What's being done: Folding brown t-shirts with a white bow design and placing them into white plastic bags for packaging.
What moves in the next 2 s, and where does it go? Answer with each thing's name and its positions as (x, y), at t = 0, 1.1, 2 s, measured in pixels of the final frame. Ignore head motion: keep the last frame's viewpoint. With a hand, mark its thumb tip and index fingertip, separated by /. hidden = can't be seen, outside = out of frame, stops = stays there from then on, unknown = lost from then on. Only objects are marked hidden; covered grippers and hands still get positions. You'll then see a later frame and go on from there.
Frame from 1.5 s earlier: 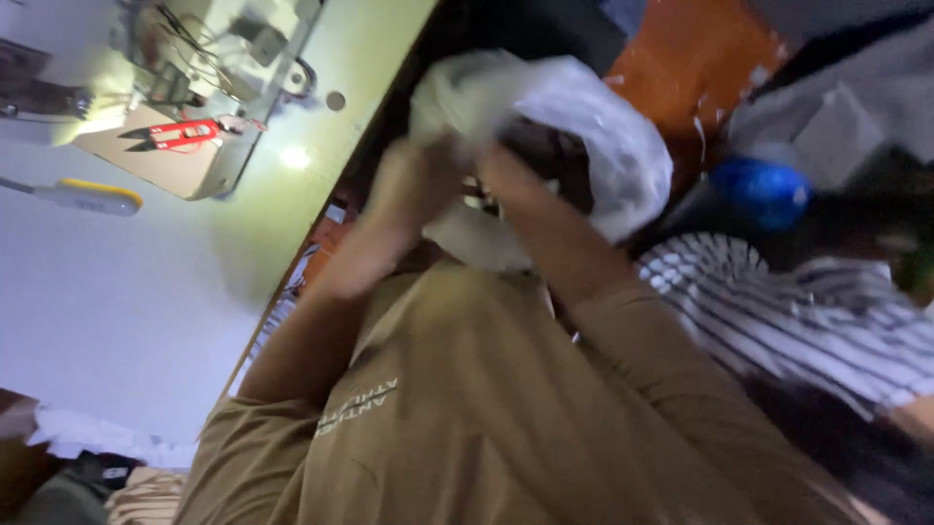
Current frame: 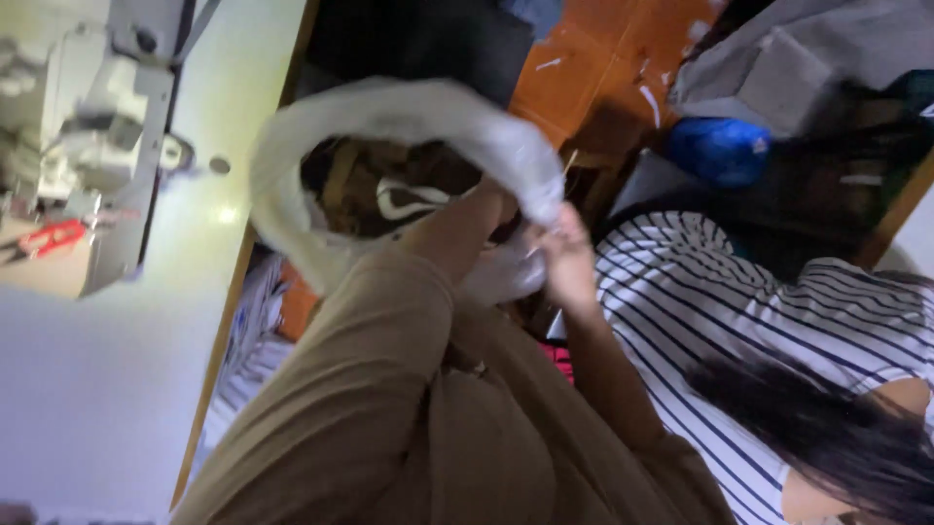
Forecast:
white plastic bag: (406, 182) (371, 228) (381, 230)
brown t-shirt with white bow: (391, 187) (349, 230) (384, 235)
left hand: (526, 228)/(543, 188) (250, 239)/(231, 193) (175, 248)/(196, 231)
right hand: (532, 241)/(535, 215) (335, 238)/(335, 214) (599, 252)/(616, 249)

